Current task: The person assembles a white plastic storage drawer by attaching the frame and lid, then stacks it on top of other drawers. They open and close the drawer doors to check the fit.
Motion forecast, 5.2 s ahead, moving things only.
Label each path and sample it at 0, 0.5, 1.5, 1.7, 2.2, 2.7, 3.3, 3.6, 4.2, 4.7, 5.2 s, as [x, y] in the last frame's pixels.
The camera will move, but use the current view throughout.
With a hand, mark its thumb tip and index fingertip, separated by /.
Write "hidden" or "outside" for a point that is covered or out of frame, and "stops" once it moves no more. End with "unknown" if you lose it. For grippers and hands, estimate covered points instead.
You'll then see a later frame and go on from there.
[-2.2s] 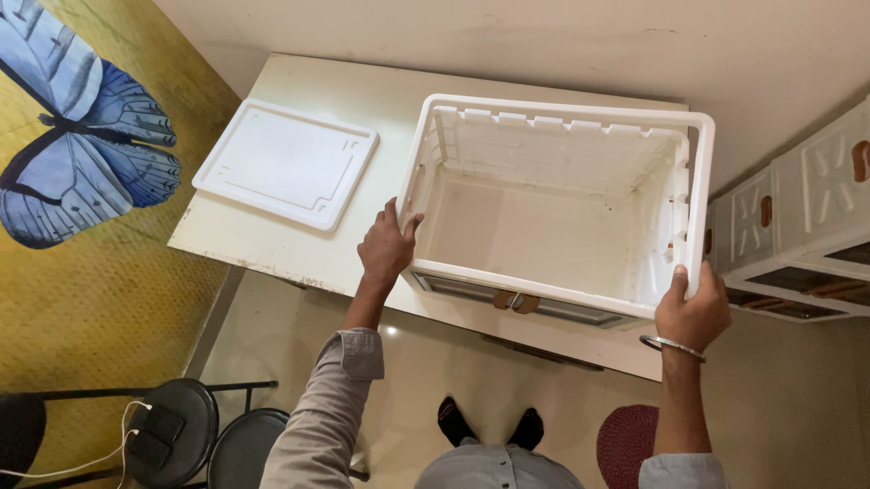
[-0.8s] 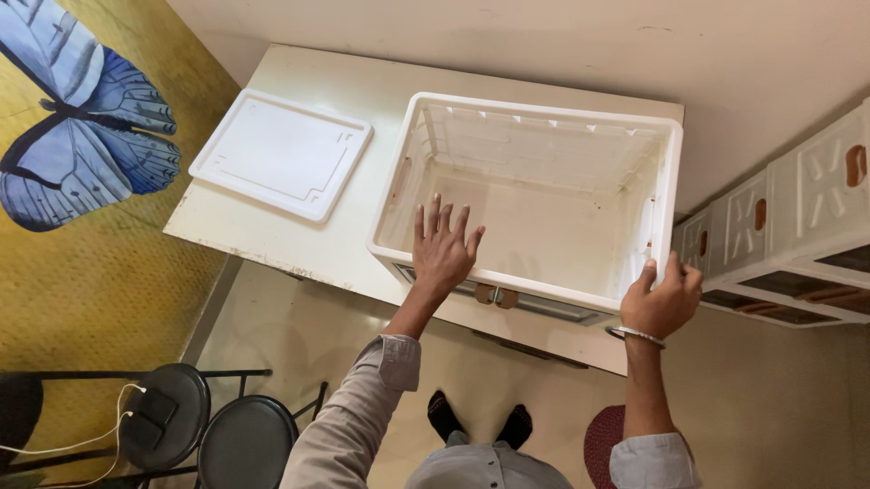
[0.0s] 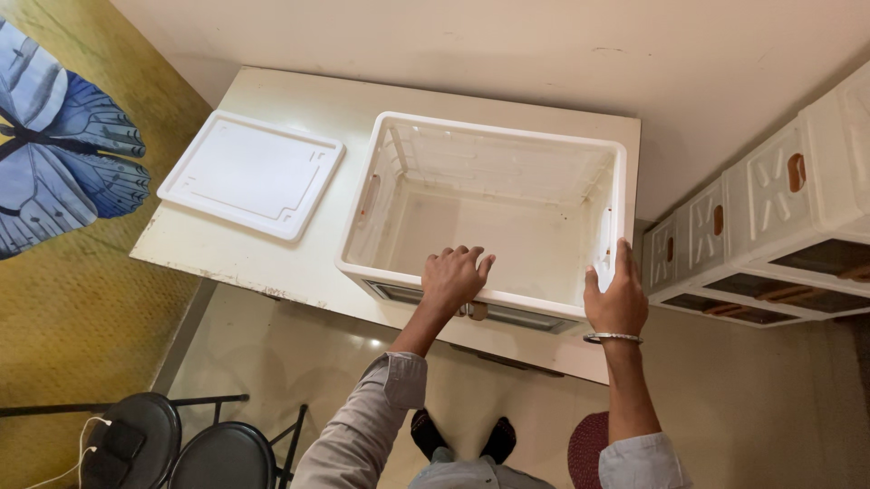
white rectangular plastic rim frame: [485, 212] [484, 206] [466, 212] [466, 212] [490, 214] [487, 213] [496, 217] [392, 183] stops
left hand: [490, 257]/[480, 253] [487, 252]/[474, 249] [393, 215]/[391, 200] [372, 205]/[364, 180] [361, 216]/[356, 163] [354, 220]/[352, 163] [368, 202]/[352, 167] [338, 190]/[325, 172] [283, 261]/[307, 231] [175, 303]/[209, 265] [49, 350]/[86, 309]
right hand: [591, 269]/[623, 237] [581, 265]/[619, 236] [487, 239]/[507, 191] [470, 224]/[480, 171] [475, 156]/[480, 118] [470, 159]/[467, 124] [462, 173]/[465, 123] [466, 197]/[473, 151] [445, 245]/[453, 209] [375, 250]/[374, 233] [257, 275]/[262, 252]

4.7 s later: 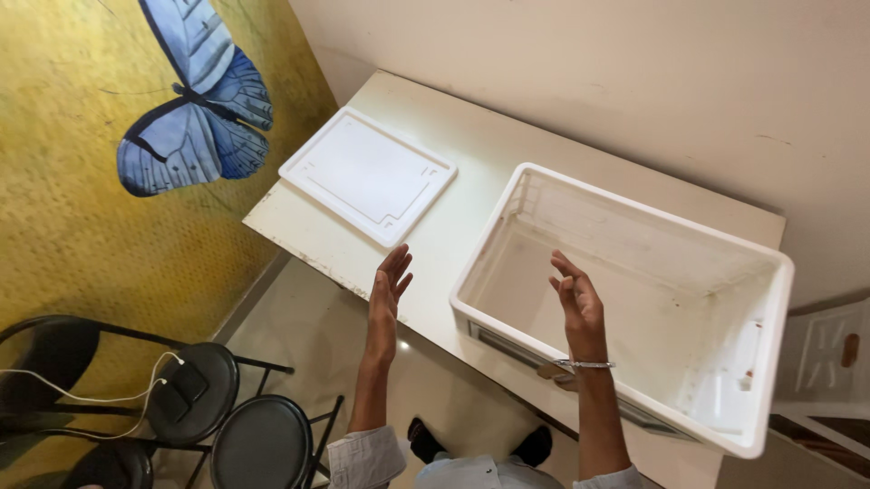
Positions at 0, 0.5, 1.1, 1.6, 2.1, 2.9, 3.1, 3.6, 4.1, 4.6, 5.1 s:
left hand: [378, 273]/[400, 246] [259, 282]/[283, 253] [222, 238]/[246, 215] [235, 185]/[251, 173] [255, 147]/[268, 144] [305, 126]/[310, 125] [309, 136]/[313, 129] [308, 148]/[309, 141] [300, 143]/[303, 139] [284, 135]/[287, 130] [265, 124]/[273, 122]
right hand: [566, 279]/[553, 261] [467, 271]/[462, 250] [399, 216]/[399, 203] [400, 170]/[405, 171] [418, 185]/[426, 191] [420, 207]/[439, 219] [419, 210]/[442, 216] [413, 219]/[430, 215] [414, 217]/[425, 218] [398, 217]/[421, 220] [411, 226]/[423, 241]

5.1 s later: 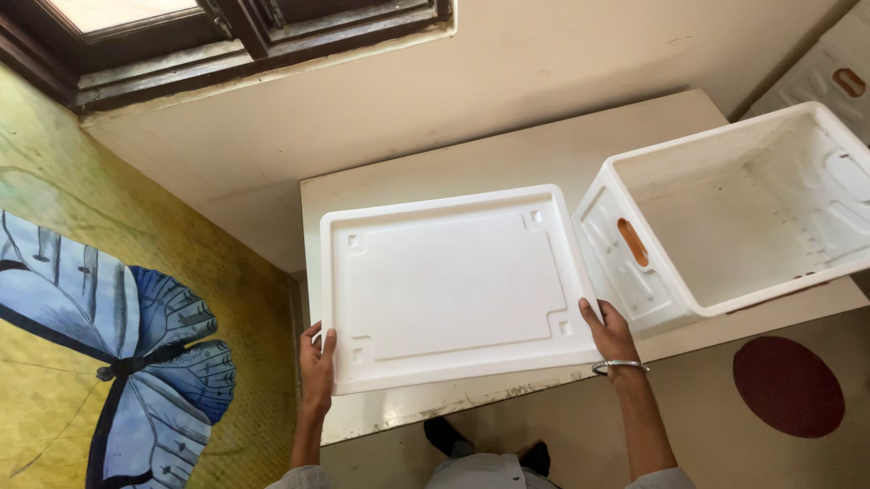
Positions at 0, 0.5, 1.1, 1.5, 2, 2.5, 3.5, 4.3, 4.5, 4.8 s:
white plastic lid: [455, 289] [515, 320] [577, 326] [622, 320] [690, 295] [775, 285] [824, 252] [806, 217] [804, 211] [794, 215]
left hand: [330, 332]/[323, 324] [369, 368]/[365, 354] [421, 367]/[415, 352] [460, 340]/[450, 326] [523, 294]/[517, 280] [604, 300]/[591, 287] [661, 297]/[636, 287] [668, 280]/[629, 277] [673, 277]/[634, 274] [666, 284]/[630, 280]
right hand: [581, 301]/[584, 304] [678, 336]/[669, 340] [756, 357]/[737, 358] [807, 369]/[787, 372] outside/[853, 380] outside outside outside outside outside

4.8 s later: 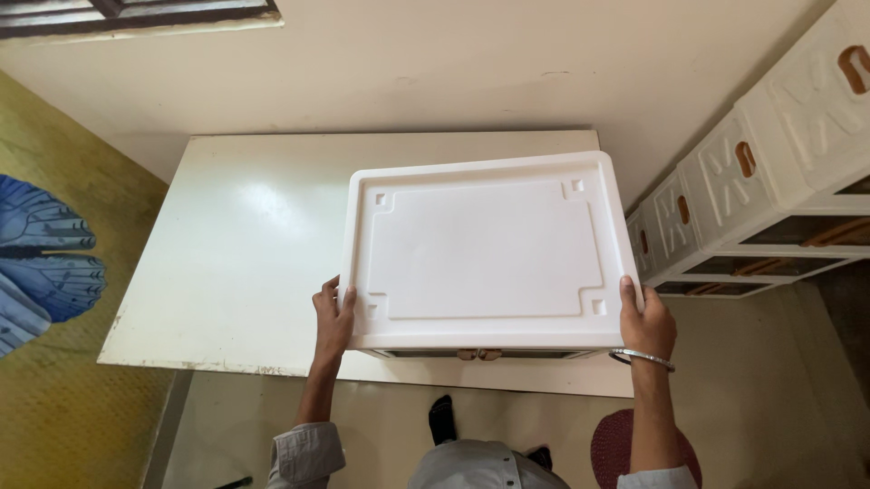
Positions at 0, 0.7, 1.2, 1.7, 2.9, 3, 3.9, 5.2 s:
left hand: [351, 287]/[338, 278] [356, 288]/[343, 259] [357, 279]/[343, 259] [361, 280]/[343, 260] [361, 285]/[336, 262] [360, 285]/[337, 262] [365, 283]/[338, 251] [383, 340]/[358, 315]
right hand: [625, 279]/[628, 291] [624, 280]/[635, 291] [613, 282]/[634, 274] [612, 285]/[634, 287] [593, 282]/[608, 254] [593, 280]/[607, 254] [578, 284]/[609, 249] [605, 329]/[614, 312]

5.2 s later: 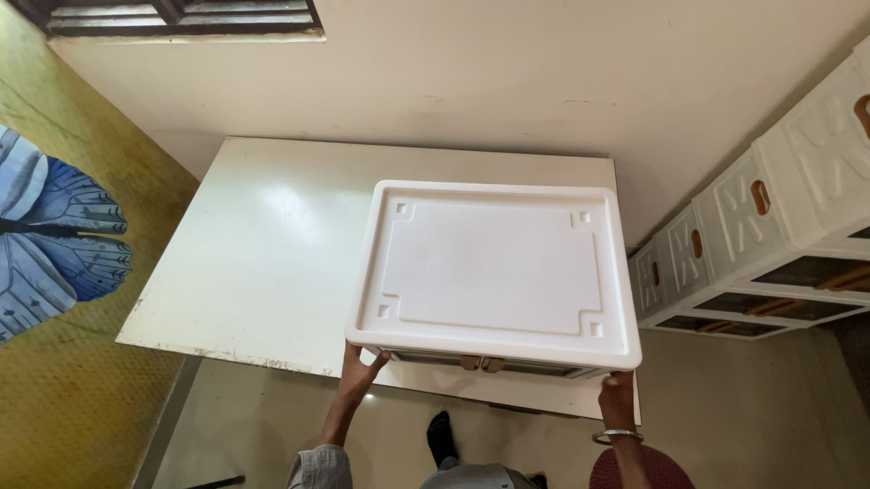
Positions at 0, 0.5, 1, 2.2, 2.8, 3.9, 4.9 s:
white plastic lid: [493, 272] [496, 275] [497, 269] [518, 235] [582, 209] [869, 83] outside
white storage box with orange-handled doors: [487, 363] [489, 366] [490, 361] [509, 334] [559, 330] [827, 261] outside
left hand: [388, 348]/[366, 322] [405, 359]/[391, 338] [404, 352]/[388, 331] [409, 327]/[375, 296] [430, 308]/[383, 258] [560, 221]/[514, 157] [855, 68]/outside
right hand: [604, 359]/[614, 344] [566, 378]/[588, 359] [569, 369]/[586, 360] [601, 355]/[641, 336] [666, 361]/[722, 338] outside outside

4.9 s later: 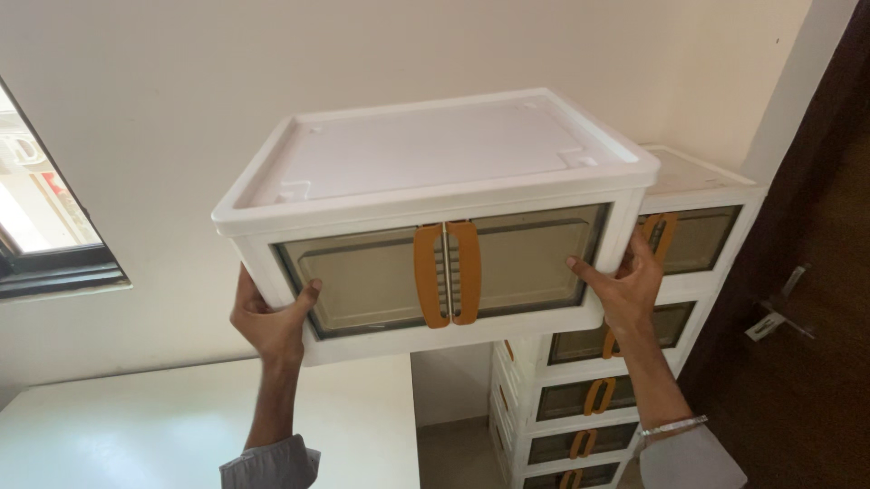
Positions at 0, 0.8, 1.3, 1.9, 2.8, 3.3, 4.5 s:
white plastic lid: [435, 149] [448, 74] [526, 40] [664, 7] outside outside [704, 10]
white storage box with orange-handled doors: [444, 251] [451, 185] [522, 148] [649, 109] [679, 77] [689, 74] [688, 87]
left hand: [316, 283]/[262, 246] [316, 211]/[256, 170] [388, 170]/[336, 128] [535, 125]/[494, 87] [586, 79]/[559, 50] [610, 72]/[582, 45] [609, 81]/[584, 56]
right hand: [570, 257]/[601, 218] [587, 197]/[625, 150] [653, 159]/[696, 106] [760, 119]/[803, 69] [767, 89]/[803, 50] [767, 82]/[788, 51] [763, 96]/[783, 66]

